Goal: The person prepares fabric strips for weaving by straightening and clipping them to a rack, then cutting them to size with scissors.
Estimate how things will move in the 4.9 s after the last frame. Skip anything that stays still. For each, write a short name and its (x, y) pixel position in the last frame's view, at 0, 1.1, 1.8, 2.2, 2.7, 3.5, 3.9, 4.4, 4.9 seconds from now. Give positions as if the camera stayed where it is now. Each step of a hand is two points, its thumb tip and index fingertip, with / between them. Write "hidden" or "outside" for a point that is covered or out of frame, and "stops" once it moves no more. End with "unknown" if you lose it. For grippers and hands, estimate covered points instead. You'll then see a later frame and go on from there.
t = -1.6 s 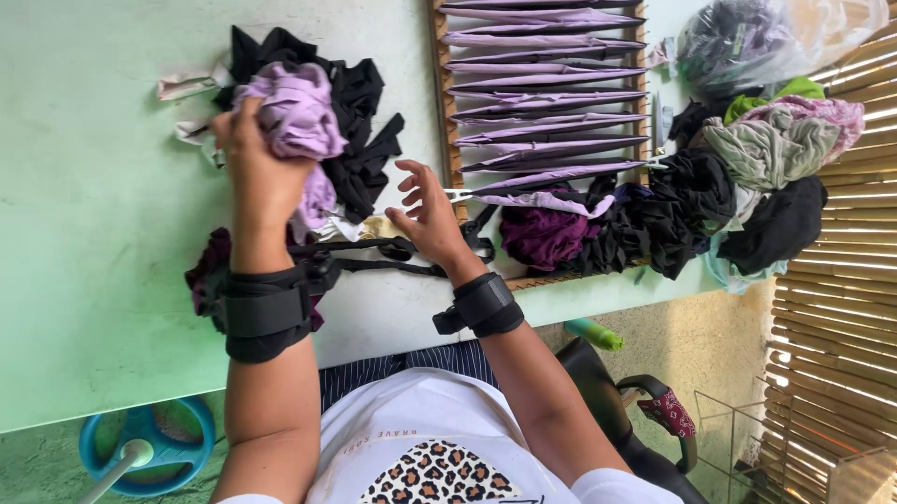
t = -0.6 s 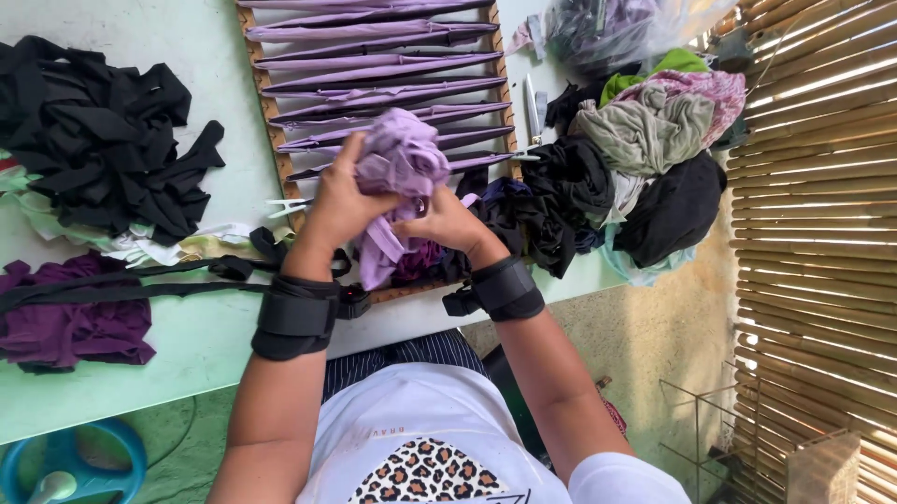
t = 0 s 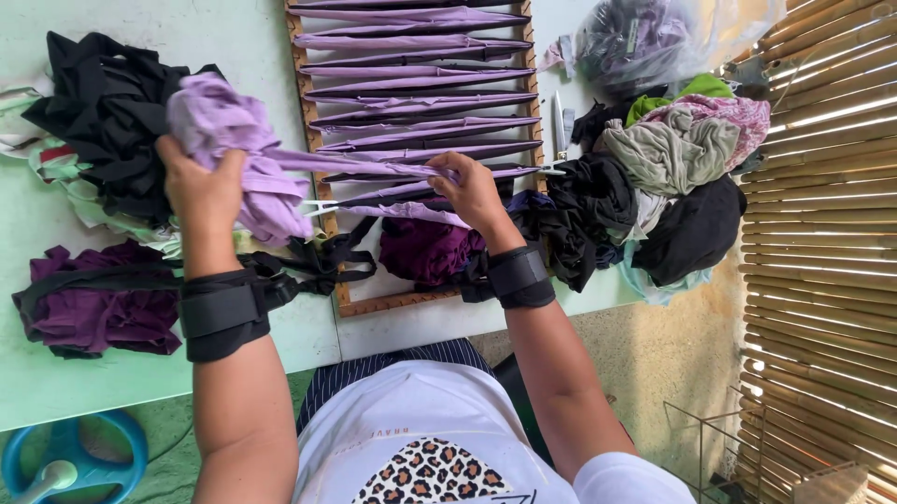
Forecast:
bundle of lilac fabric strip: (231, 140) (275, 161) (286, 175) (275, 168) (257, 148) (297, 176) (309, 170) (311, 165) (329, 163)
left hand: (237, 153)/(180, 135) (210, 172)/(203, 165) (236, 203)/(236, 204) (230, 168)/(237, 161) (296, 197)/(285, 145) (212, 107)/(205, 109) (291, 152)/(277, 150) (298, 93)/(308, 94) (361, 86)/(380, 46)
right hand: (429, 179)/(431, 166) (393, 193)/(387, 182) (386, 184)/(388, 157) (324, 220)/(304, 200) (319, 199)/(308, 183) (620, 140)/(607, 144) (549, 212)/(548, 169) (515, 219)/(509, 192) (409, 86)/(395, 105)

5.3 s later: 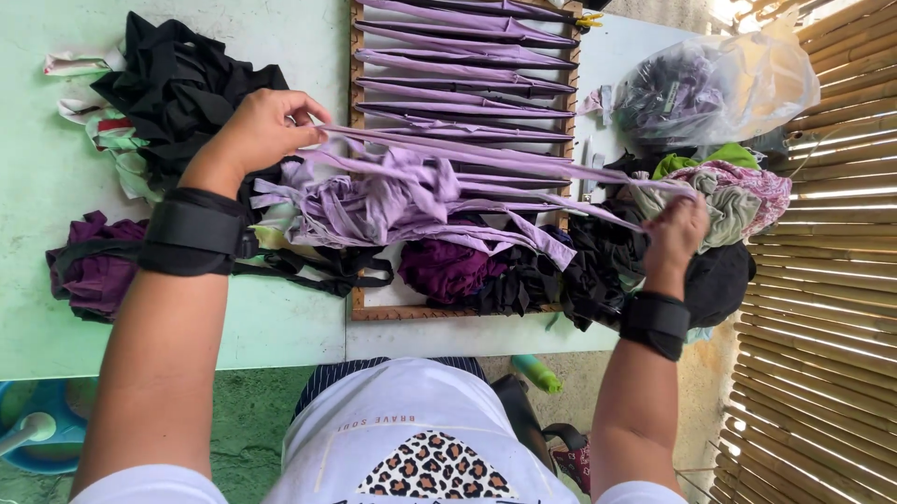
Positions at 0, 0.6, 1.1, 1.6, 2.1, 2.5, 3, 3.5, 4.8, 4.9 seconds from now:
bundle of lilac fabric strip: (376, 196) (346, 189) (329, 188) (325, 185) (322, 185) (323, 194) (327, 190) (334, 189) (209, 137) (188, 138)
left hand: (321, 135)/(327, 119) (191, 60)/(211, 65) (180, 132)/(173, 111) (485, 178)/(503, 155) (248, 88)/(260, 110) (182, 74)/(203, 88) (200, 97)/(218, 102) (329, 237)/(333, 179) (168, 134)/(141, 128) (138, 128)/(131, 103)
right hand: (688, 191)/(677, 193) (800, 229)/(795, 239) (705, 191)/(718, 202) (499, 165)/(504, 158) (605, 178)/(600, 167) (686, 130)/(698, 145) (695, 173)/(676, 196) outside (480, 244)/(494, 229) (480, 231)/(496, 221)

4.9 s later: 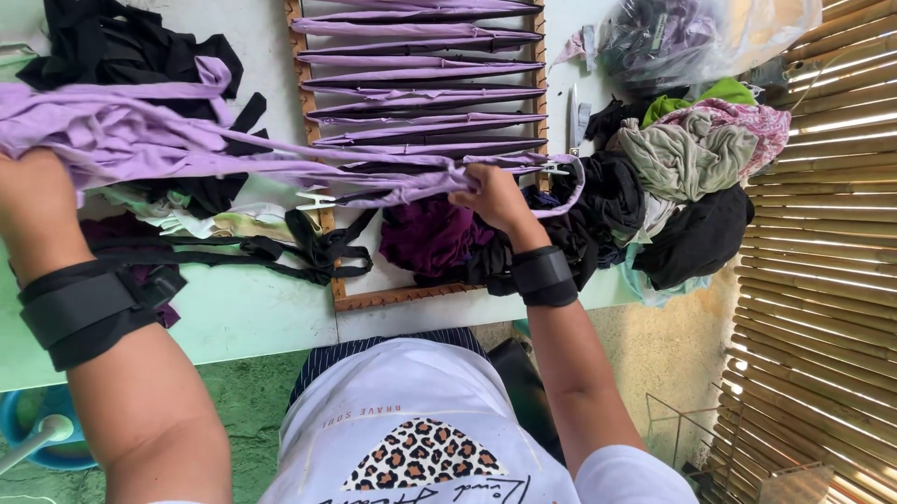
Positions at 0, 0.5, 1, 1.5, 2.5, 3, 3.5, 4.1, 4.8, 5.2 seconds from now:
bundle of lilac fabric strip: (112, 136) (132, 172) (159, 160) (164, 161) (274, 126) (234, 128) (231, 127) (240, 129) (231, 126) (251, 118)
lilac weaving strip tail: (413, 189) (409, 168) stops
left hand: (58, 131)/(43, 103) (339, 195)/(340, 171) (127, 168)/(115, 149) (451, 178)/(458, 164) (542, 164)/(541, 162) (500, 155)/(499, 144) (476, 134)/(483, 135) (492, 151)/(481, 161) (488, 147)/(481, 140) (502, 134)/(493, 124)
right hand: (453, 200)/(469, 187) (473, 183)/(474, 178) (511, 185)/(503, 185) (483, 182)/(485, 170) (700, 84)/(681, 91) (630, 130)/(661, 112) (510, 153)/(511, 151) (512, 161)/(512, 137) (515, 170)/(511, 167) (548, 147)/(538, 150)

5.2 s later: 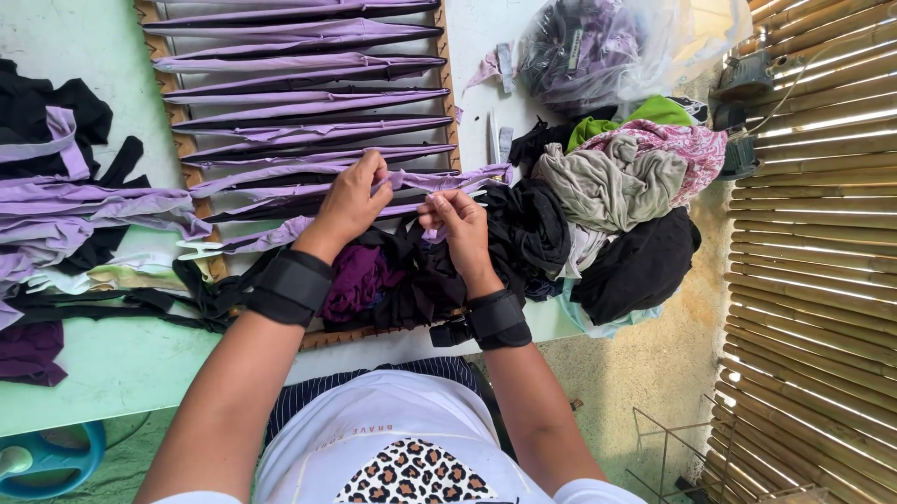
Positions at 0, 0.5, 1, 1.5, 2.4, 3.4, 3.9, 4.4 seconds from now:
left hand: (388, 186)/(375, 176) (403, 204)/(395, 190) (419, 190)/(415, 191) (407, 190)/(408, 184) (407, 199)/(400, 197) (396, 188)/(397, 190) (403, 188)/(407, 189) (411, 195)/(412, 192)
right hand: (439, 197)/(430, 200) (448, 178)/(439, 183) (444, 184)/(437, 181) (417, 192)/(411, 187) (425, 183)/(427, 186) (404, 206)/(401, 195) (405, 224)/(403, 216) (429, 204)/(433, 205)

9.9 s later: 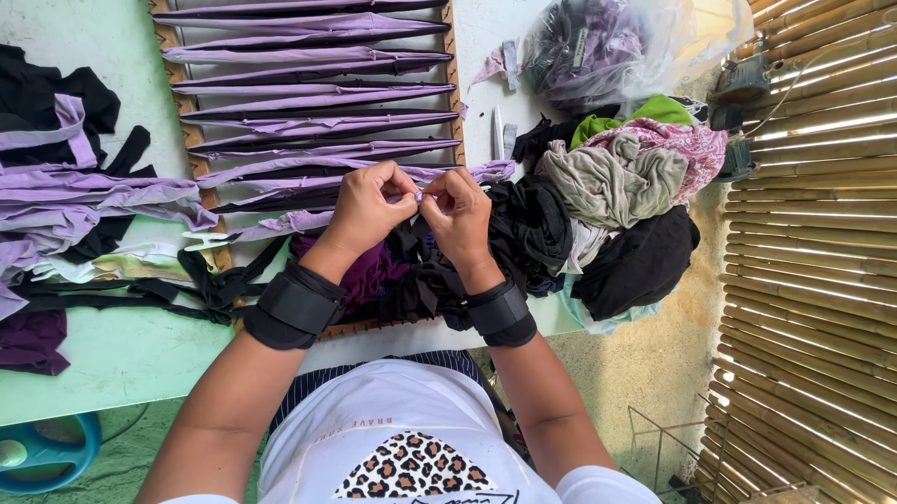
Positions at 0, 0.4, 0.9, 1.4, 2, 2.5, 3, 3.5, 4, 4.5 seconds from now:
bundle of lilac fabric strip: (59, 204) (58, 204) (60, 205) (64, 204) (64, 193) (63, 197) (60, 199) (54, 206) (68, 194) (90, 191)
lilac weaving strip tail: (294, 221) (294, 218) (292, 220) (293, 224) (281, 227) (285, 229) (289, 229) (267, 235) (299, 238) (300, 223)
left hand: (415, 193)/(408, 190) (409, 189)/(401, 187) (407, 189)/(398, 184) (415, 200)/(414, 194) (424, 249)/(409, 254) (423, 253)/(444, 224) (423, 240)/(418, 243) (392, 235)/(387, 247) (318, 200)/(310, 196) (322, 158)/(318, 154)
right hand: (425, 195)/(433, 194) (423, 192)/(433, 194) (428, 190)/(432, 188) (440, 180)/(421, 189) (421, 245)/(436, 256) (426, 242)/(434, 233) (421, 253)/(447, 246) (442, 226)/(454, 236) (498, 177)/(490, 174) (509, 194)/(496, 164)

